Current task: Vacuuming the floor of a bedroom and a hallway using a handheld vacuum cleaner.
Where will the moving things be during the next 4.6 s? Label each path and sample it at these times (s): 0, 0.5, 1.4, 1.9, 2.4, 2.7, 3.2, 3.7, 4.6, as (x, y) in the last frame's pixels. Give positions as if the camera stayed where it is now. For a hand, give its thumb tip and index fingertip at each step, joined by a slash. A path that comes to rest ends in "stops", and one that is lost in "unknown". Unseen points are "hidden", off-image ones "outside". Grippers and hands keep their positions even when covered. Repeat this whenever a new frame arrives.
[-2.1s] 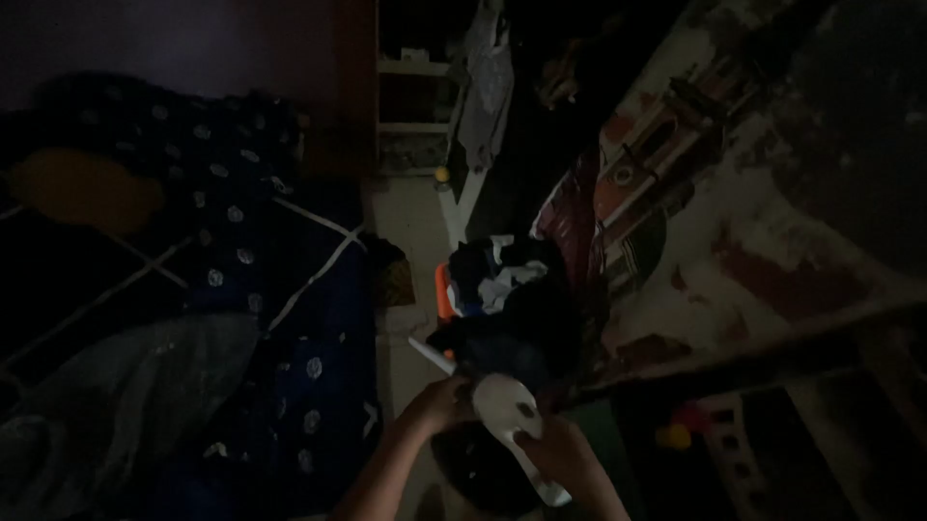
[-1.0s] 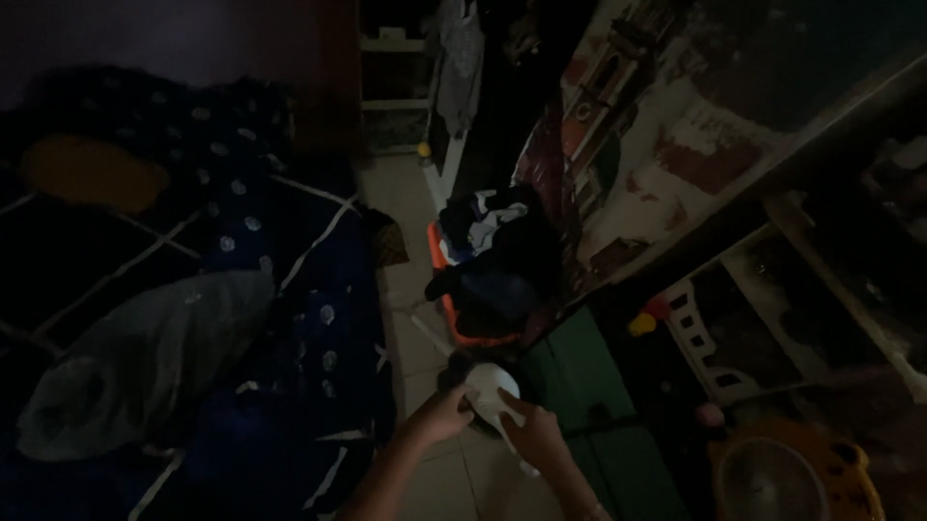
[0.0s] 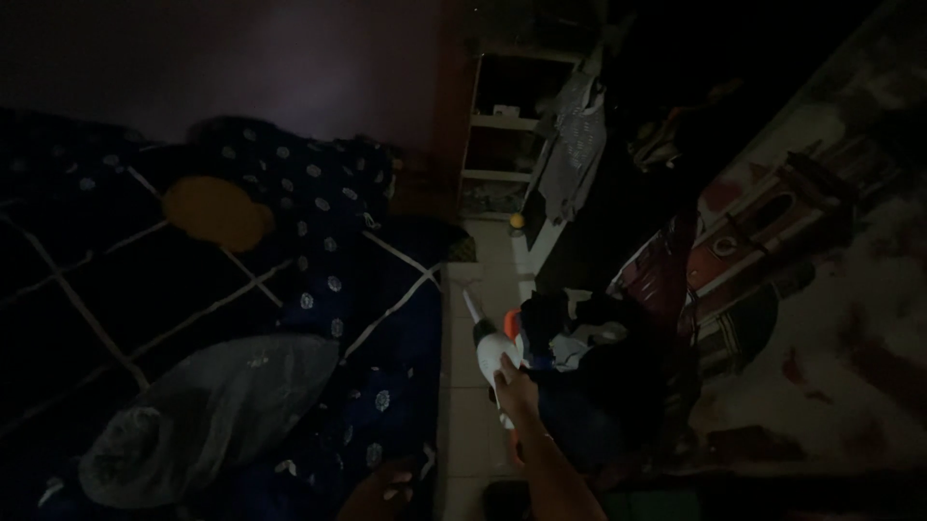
white handheld vacuum cleaner: (494, 353) (478, 342) (486, 410) (491, 377) (472, 338) (479, 336) (461, 358) (497, 367) (457, 319)
left hand: (401, 493)/(408, 474) (408, 415)/(408, 394) (439, 423)/(445, 405) (441, 400)/(444, 382) (416, 414)/(411, 400) (404, 425)/(403, 411) (451, 375)/(449, 368) (456, 370)/(459, 359) (415, 339)/(419, 328)
right hand: (497, 369)/(505, 351) (481, 361)/(490, 343) (505, 421)/(494, 445) (500, 386)/(497, 413) (476, 348)/(488, 359) (482, 339)/(491, 356) (458, 390)/(482, 355) (510, 400)/(518, 376) (460, 345)/(471, 323)

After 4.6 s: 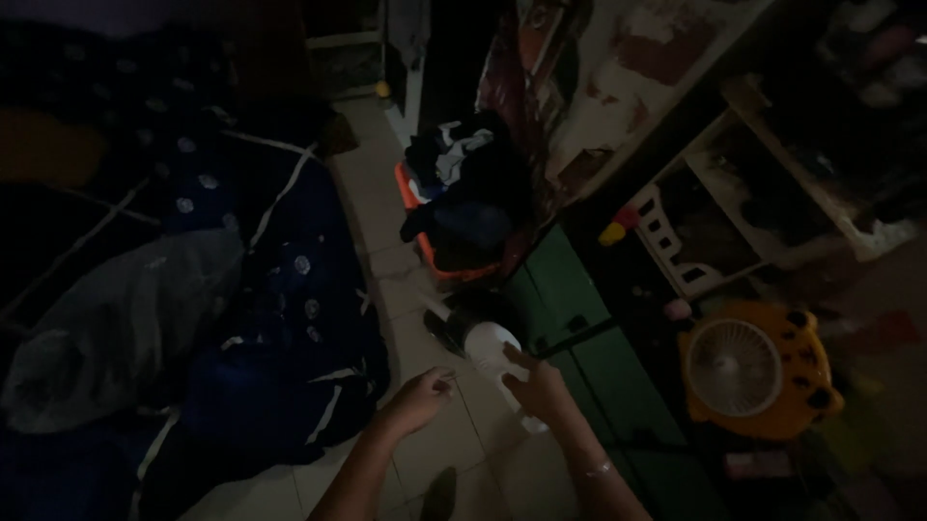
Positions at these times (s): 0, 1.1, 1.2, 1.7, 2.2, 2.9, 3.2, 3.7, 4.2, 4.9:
white handheld vacuum cleaner: (488, 346) (506, 357) (512, 374) (587, 469) outside outside outside outside outside (661, 513)
left hand: (451, 388)/(448, 369) (495, 403)/(504, 377) (500, 414)/(510, 395) (526, 426)/(538, 407) (556, 444)/(567, 427) outside/(612, 505) outside outside/(609, 487) outside (591, 518)/(626, 467)
right hand: (504, 377)/(506, 344) (510, 375)/(519, 347) (519, 394)/(531, 364) (614, 508)/(603, 454) outside outside outside outside outside outside

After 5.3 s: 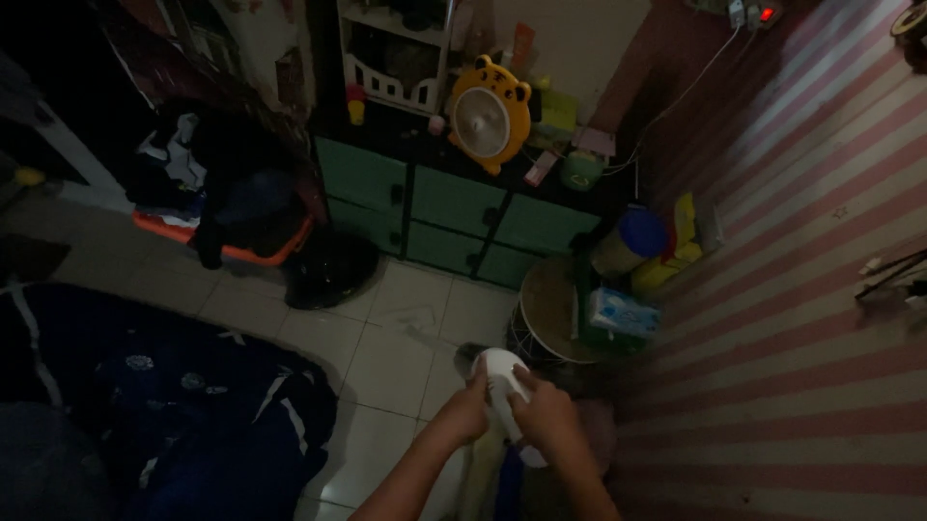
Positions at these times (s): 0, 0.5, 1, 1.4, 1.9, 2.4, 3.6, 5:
white handheld vacuum cleaner: (501, 375) (439, 347) (498, 373) (413, 377) (285, 358) (295, 302) (298, 211) (481, 318)
left hand: (475, 416)/(477, 353) (401, 398)/(409, 363) (474, 411)/(473, 365) (422, 387)/(398, 395) (240, 412)/(243, 373) (241, 336)/(249, 313) (250, 224)/(257, 205) (395, 302)/(395, 284)
right hand: (509, 395)/(515, 369) (426, 370)/(448, 349) (510, 388)/(524, 354) (404, 415)/(391, 408) (368, 376)/(357, 366) (375, 326)/(371, 322) (362, 258)/(360, 255) (480, 342)/(500, 316)

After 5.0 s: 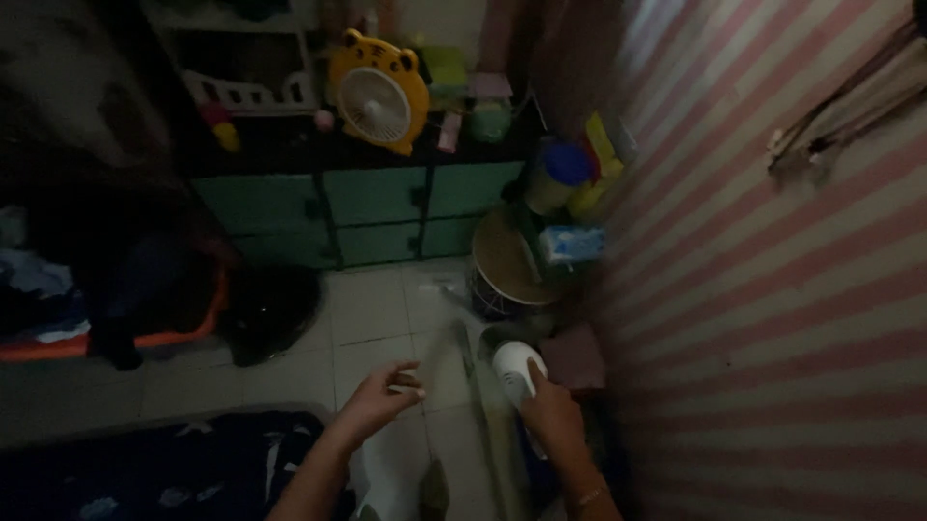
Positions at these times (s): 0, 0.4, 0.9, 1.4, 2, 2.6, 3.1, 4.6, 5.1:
white handheld vacuum cleaner: (516, 366) (499, 351) (539, 397) (556, 383) (619, 377) (564, 348) (544, 365) (444, 369) (498, 344)
left hand: (428, 392)/(414, 364) (387, 391)/(381, 365) (436, 397)/(430, 370) (471, 397)/(456, 374) (514, 371)/(508, 352) (440, 385)/(434, 367) (426, 384)/(420, 363) (388, 427)/(385, 408) (416, 379)/(409, 366)
right hand: (525, 395)/(533, 357) (505, 371)/(512, 339) (568, 433)/(556, 382) (582, 414)/(568, 372) (666, 400)/(627, 358) (602, 374)/(569, 332) (588, 389)/(552, 349) (498, 363)/(468, 371) (542, 337)/(502, 316)

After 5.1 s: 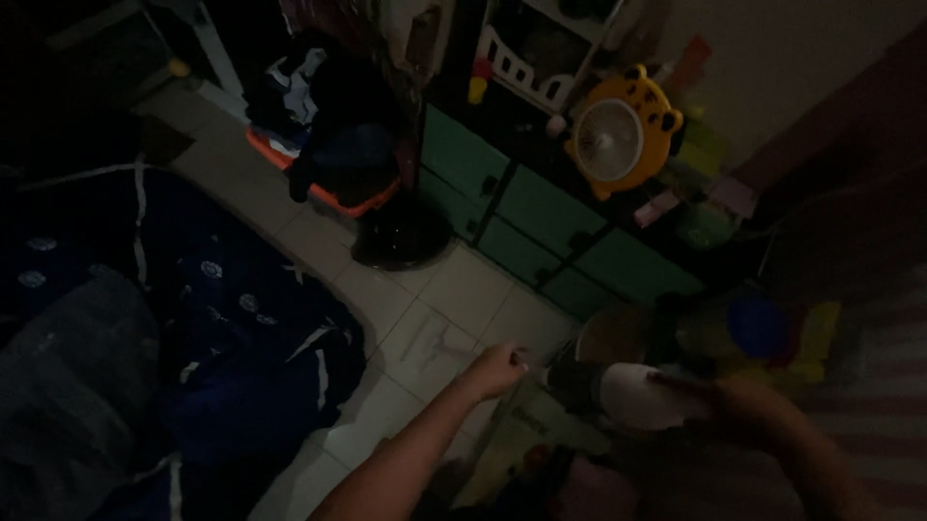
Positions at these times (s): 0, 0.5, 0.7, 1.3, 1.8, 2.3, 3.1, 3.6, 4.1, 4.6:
white handheld vacuum cleaner: (630, 394) (554, 364) (559, 369) (667, 393) (651, 404) (560, 382) (664, 440) (614, 415) (554, 385) (626, 431)
left hand: (527, 364)/(524, 348) (539, 368)/(539, 349) (543, 402)/(546, 333) (657, 444)/(666, 357) (637, 446)/(651, 359) (534, 412)/(565, 353) (647, 484)/(670, 399) (592, 453)/(612, 378) (532, 426)/(550, 353) (606, 471)/(626, 401)
right hand: (687, 423)/(654, 372) (612, 393)/(581, 340) (618, 401)/(593, 353) (699, 395)/(693, 387) (701, 419)/(686, 404) (584, 404)/(578, 378) (703, 454)/(688, 427) (653, 432)/(639, 405) (583, 406)/(573, 382) (662, 445)/(645, 418)

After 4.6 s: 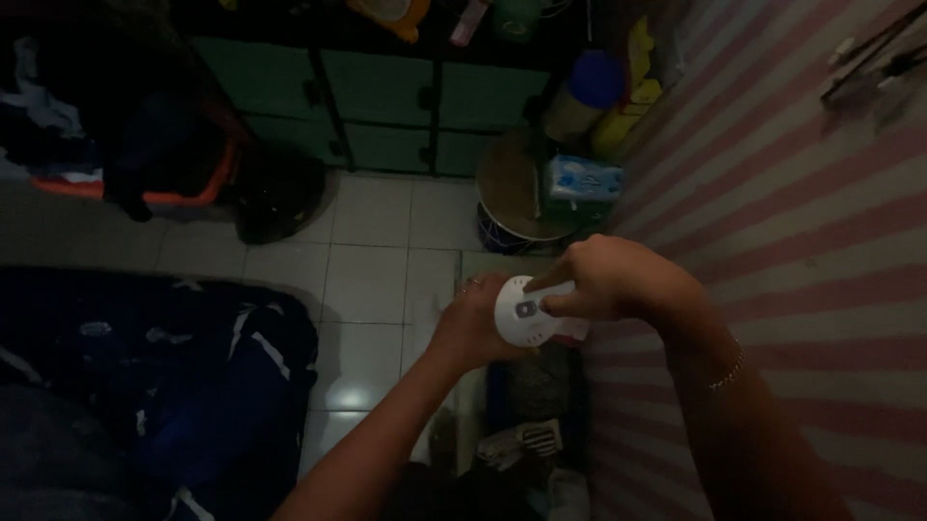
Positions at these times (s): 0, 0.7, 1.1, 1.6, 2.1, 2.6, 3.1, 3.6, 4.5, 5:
white handheld vacuum cleaner: (523, 311) (492, 334) (457, 354) (536, 376) (556, 380) (459, 375) (514, 383) (566, 405) (450, 401) (545, 434)
left hand: (525, 357)/(517, 284) (484, 378)/(485, 295) (445, 393)/(452, 319) (533, 415)/(532, 335) (551, 426)/(542, 340) (454, 420)/(443, 339) (511, 429)/(501, 351) (567, 451)/(559, 366) (444, 446)/(434, 368) (544, 478)/(535, 394)
right hand: (548, 307)/(530, 291) (521, 336)/(506, 313) (480, 371)/(473, 343) (562, 386)/(547, 357) (593, 383)/(575, 355) (492, 387)/(472, 363) (545, 397)/(526, 366) (604, 417)/(587, 385) (449, 420)/(500, 398) (544, 459)/(588, 431)

